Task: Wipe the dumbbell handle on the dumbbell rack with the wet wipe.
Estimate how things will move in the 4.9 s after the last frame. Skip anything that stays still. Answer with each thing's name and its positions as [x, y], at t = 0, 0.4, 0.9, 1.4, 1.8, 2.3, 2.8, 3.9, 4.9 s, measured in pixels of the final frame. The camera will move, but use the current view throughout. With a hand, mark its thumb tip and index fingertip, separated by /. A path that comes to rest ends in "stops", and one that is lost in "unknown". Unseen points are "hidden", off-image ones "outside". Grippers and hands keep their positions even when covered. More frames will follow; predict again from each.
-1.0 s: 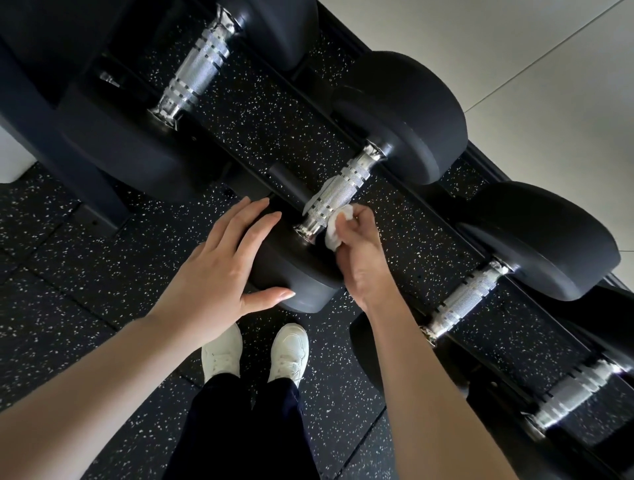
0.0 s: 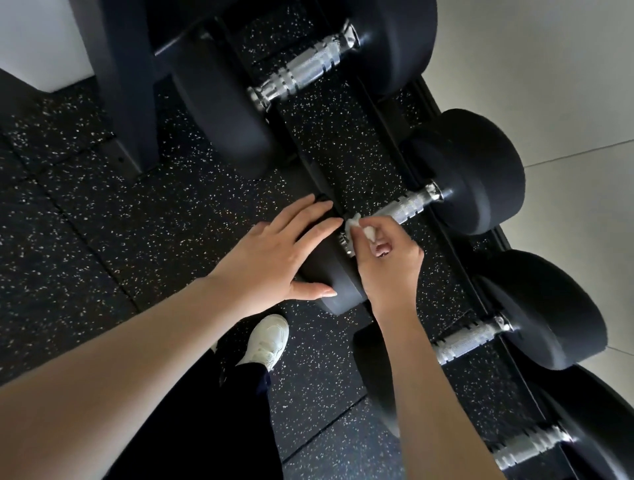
white wet wipe: [363, 231] [360, 230] [388, 204] [428, 191] [423, 225] [359, 134] [344, 36] [287, 81] [288, 101]
left hand: [333, 286]/[335, 216] [332, 288]/[336, 216] [333, 286]/[336, 215] [333, 287]/[337, 217] [336, 286]/[334, 215] [269, 151]/[263, 79] [233, 122]/[242, 76] [232, 126]/[246, 68] [235, 127]/[245, 76]
right hand: [353, 226]/[357, 226] [343, 218]/[350, 218] [380, 193]/[382, 194] [434, 182]/[428, 184] [430, 212]/[430, 215] [367, 119]/[366, 126] [348, 29]/[356, 47] [262, 85]/[269, 86] [283, 93]/[293, 94]

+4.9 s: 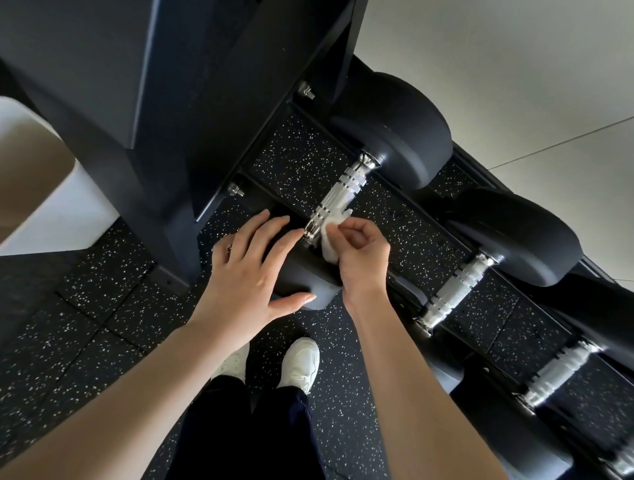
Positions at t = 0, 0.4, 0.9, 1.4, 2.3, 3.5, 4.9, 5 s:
white wet wipe: [333, 233] [352, 217] [366, 181] [345, 206] [330, 237] [299, 210] [331, 234] [344, 237]
left hand: [310, 290]/[294, 233] [310, 290]/[295, 234] [309, 292]/[294, 234] [310, 292]/[295, 234] [309, 291]/[296, 234] [306, 296]/[268, 214] [305, 292]/[261, 222] [302, 298]/[268, 232]
right hand: [326, 227]/[335, 226] [348, 212]/[356, 205] [367, 178]/[371, 178] [342, 207]/[334, 198] [320, 246]/[332, 250] [295, 213]/[300, 206] [331, 239]/[335, 240] [343, 239]/[347, 241]

